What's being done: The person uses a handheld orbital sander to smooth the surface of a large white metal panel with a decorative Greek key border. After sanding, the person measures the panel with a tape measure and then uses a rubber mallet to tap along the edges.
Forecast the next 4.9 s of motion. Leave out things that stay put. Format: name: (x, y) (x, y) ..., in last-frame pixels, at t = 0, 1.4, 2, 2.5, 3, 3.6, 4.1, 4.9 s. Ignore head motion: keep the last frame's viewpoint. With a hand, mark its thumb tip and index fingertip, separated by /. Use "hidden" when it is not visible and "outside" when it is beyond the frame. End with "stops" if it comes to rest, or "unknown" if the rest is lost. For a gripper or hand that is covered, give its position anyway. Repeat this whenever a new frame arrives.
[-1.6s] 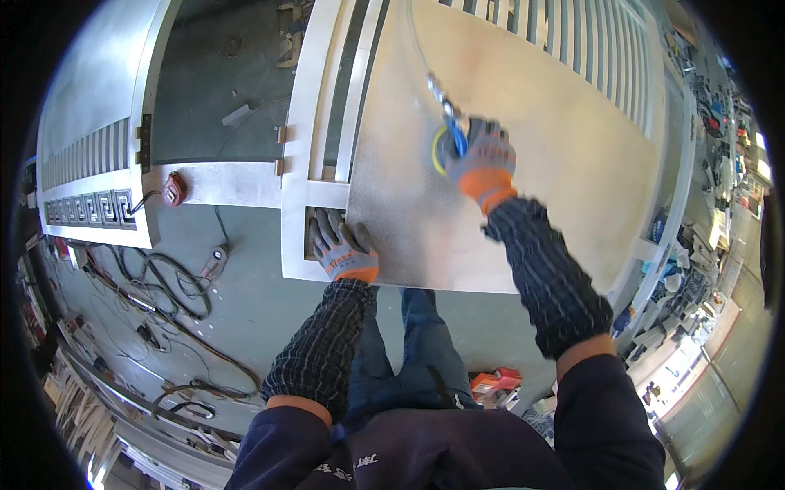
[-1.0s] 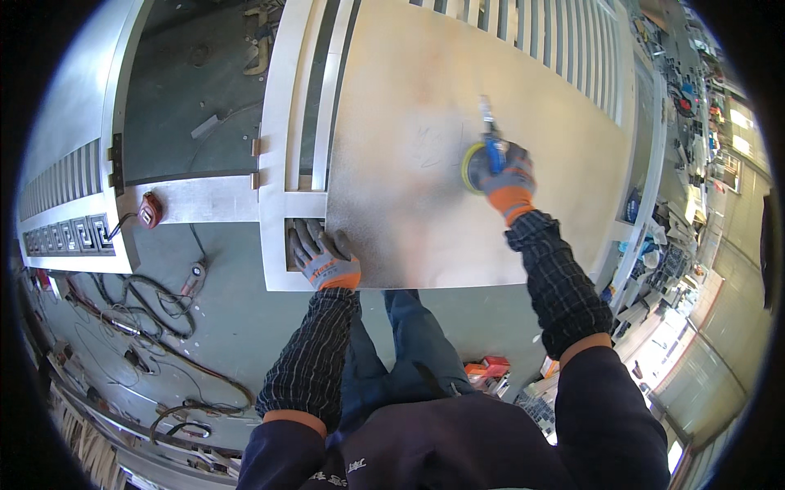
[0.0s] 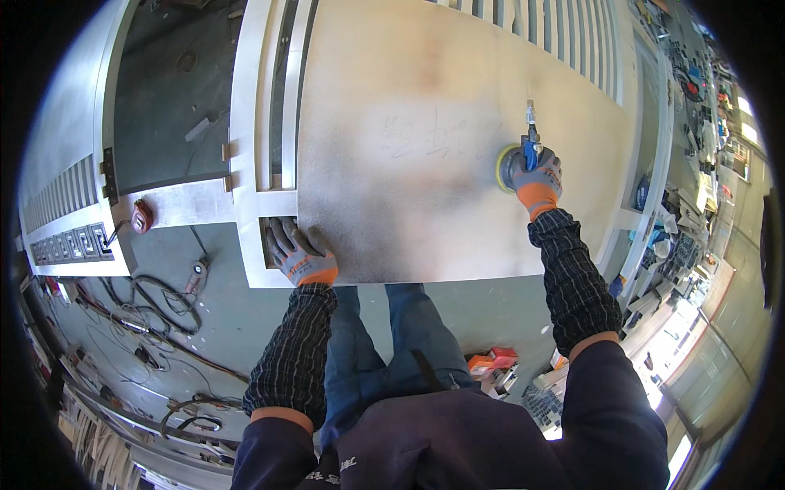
blue and yellow orbital sander: (520, 163) (379, 102) (401, 110) (525, 130) (371, 114) (375, 85) (409, 86) (449, 119)
right hand: (511, 158)/(534, 151) (378, 113)/(400, 86) (400, 115)/(427, 87) (511, 120)/(537, 117) (375, 122)/(394, 92) (367, 88)/(399, 63) (405, 95)/(431, 69) (442, 122)/(465, 97)

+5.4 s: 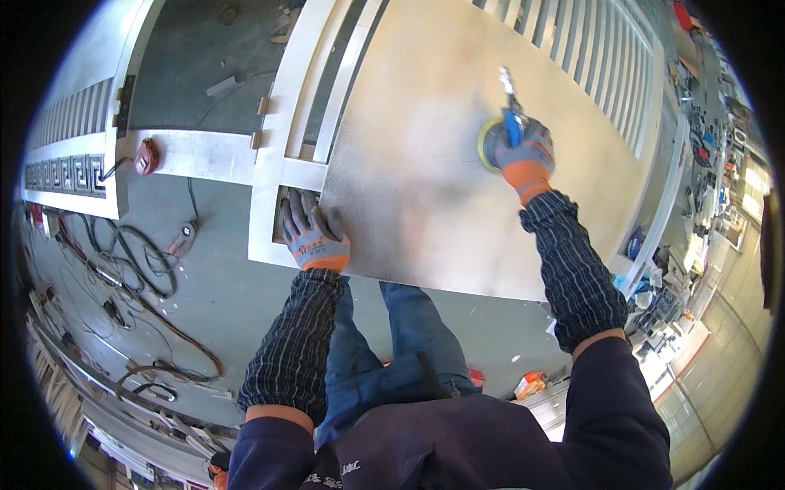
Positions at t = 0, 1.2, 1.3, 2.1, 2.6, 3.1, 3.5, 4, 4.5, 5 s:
blue and yellow orbital sander: (503, 138) (499, 158) (540, 184) (385, 185) (449, 251) (495, 243) (589, 254) (553, 110) (627, 188) (580, 103)
left hand: (332, 217)/(302, 196) (315, 211)/(287, 192) (315, 213)/(286, 197) (286, 221)/(268, 201) (241, 255)/(228, 234) (338, 164)/(303, 144) (331, 173)/(298, 153) (338, 172)/(297, 156) (327, 182)/(291, 168) (354, 184)/(318, 162)
right hand: (492, 133)/(519, 124) (491, 158)/(514, 150) (538, 177)/(557, 176) (376, 194)/(392, 169) (443, 266)/(453, 256) (485, 255)/(511, 239) (592, 245)/(599, 252) (550, 118)/(562, 100) (633, 177)/(637, 184) (582, 94)/(603, 97)

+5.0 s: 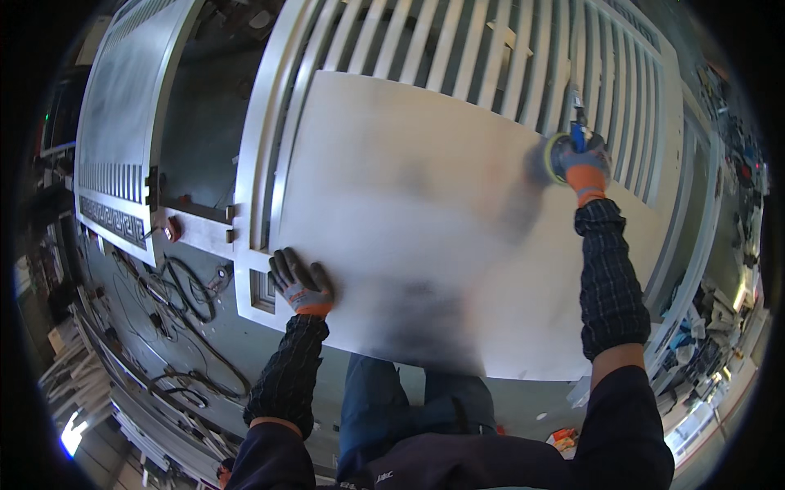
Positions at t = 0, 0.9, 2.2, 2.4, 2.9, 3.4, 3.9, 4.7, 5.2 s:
blue and yellow orbital sander: (568, 154) (504, 286) outside (210, 460) (148, 399) (142, 310) (127, 213) (130, 227) (130, 227)
large flat metal sheet: (448, 220) (448, 220) (448, 220) (448, 220) (448, 220) (448, 220) (448, 220) (448, 220) (478, 227)
left hand: (315, 267)/(284, 250) (327, 268)/(297, 248) outside/(235, 462) (220, 474)/(176, 452) (164, 390)/(155, 349) (136, 273)/(146, 267) (132, 201)/(133, 197) (295, 321)/(301, 324) (316, 294)/(329, 299)
right hand: (568, 144)/(597, 141) (505, 275)/(526, 268) (318, 465)/(288, 429) (233, 446)/(231, 415) (178, 387)/(164, 370) (152, 364)/(132, 335) (246, 346)/(271, 336) (409, 402)/(418, 398) (470, 389)/(468, 382)

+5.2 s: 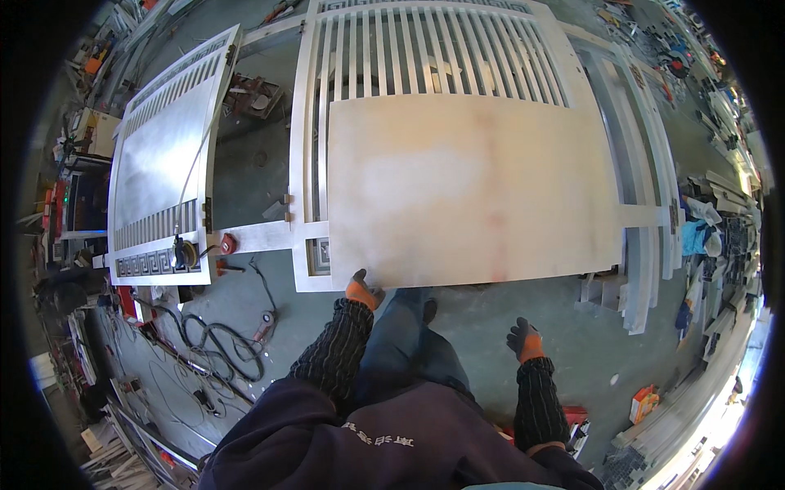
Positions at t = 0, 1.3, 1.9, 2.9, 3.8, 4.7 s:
large flat metal sheet: (469, 186) (448, 148) (458, 122) (431, 106) (419, 114) (411, 113)
left hand: (361, 268)/(373, 274) (326, 238)/(335, 232) (350, 214)/(341, 204) (330, 193)/(340, 197) (366, 217)/(351, 222) (375, 175)/(357, 159)
right hand: (519, 317)/(517, 318) (588, 233)/(573, 224) (564, 190)/(545, 188) (544, 181)/(534, 187) (536, 206)/(535, 211) (504, 169)/(531, 168)

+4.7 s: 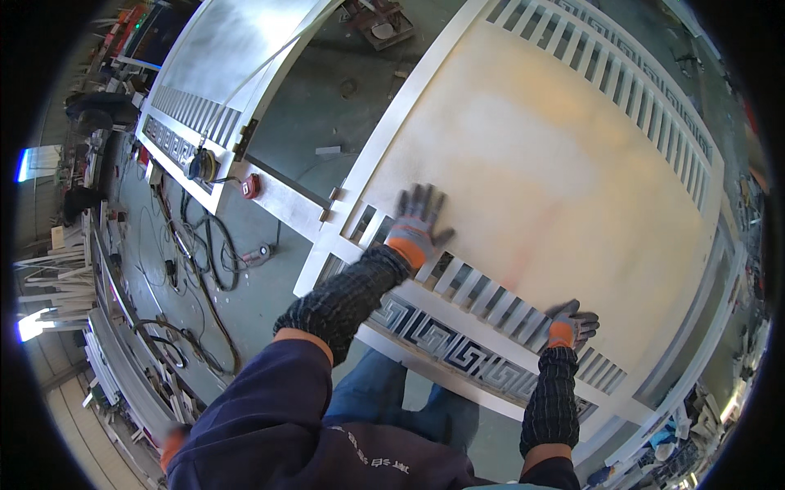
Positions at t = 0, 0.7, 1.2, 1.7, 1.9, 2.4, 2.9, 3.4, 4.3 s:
large flat metal sheet: (540, 181) (581, 212) (591, 203) (586, 208) (585, 208) (579, 194) stops
left hand: (452, 231)/(445, 194) (581, 289)/(590, 254) (630, 343)/(643, 331) stops
right hand: (575, 300)/(597, 315) (620, 342)/(636, 341) (621, 365)/(631, 354) (615, 372)/(636, 363) (614, 370)/(635, 362) (610, 370)/(628, 358) (611, 370)/(628, 358) (611, 368)/(630, 356) (524, 404)/(530, 404)

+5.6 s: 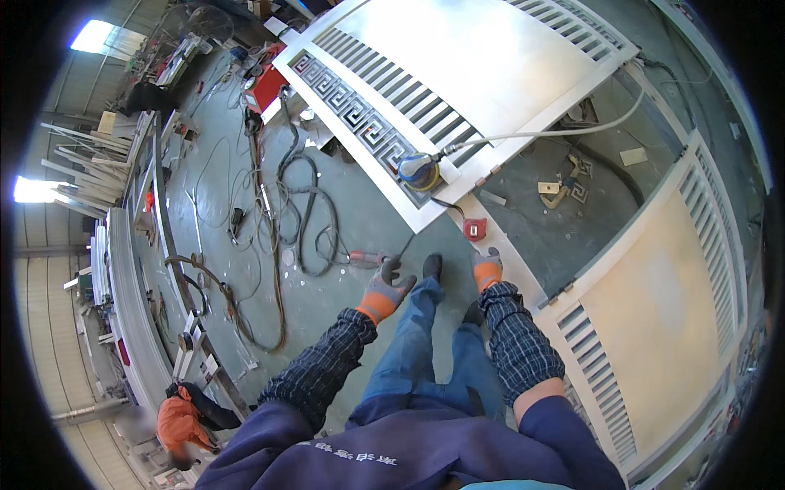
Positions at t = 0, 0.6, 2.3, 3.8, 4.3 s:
blue and yellow orbital sander: (418, 170) (426, 171) (462, 97) stops
red tape measure: (475, 229) (478, 226) (515, 315) (419, 128) (413, 128)
left hand: (414, 281)/(395, 259) (427, 189)/(420, 161) (393, 159)/(395, 171) (369, 154)/(372, 176) (366, 152)/(369, 174)
right hand: (475, 260)/(475, 257) (472, 241)/(485, 247) (513, 324)/(517, 318) (432, 149)/(432, 148) (429, 153)/(427, 150)

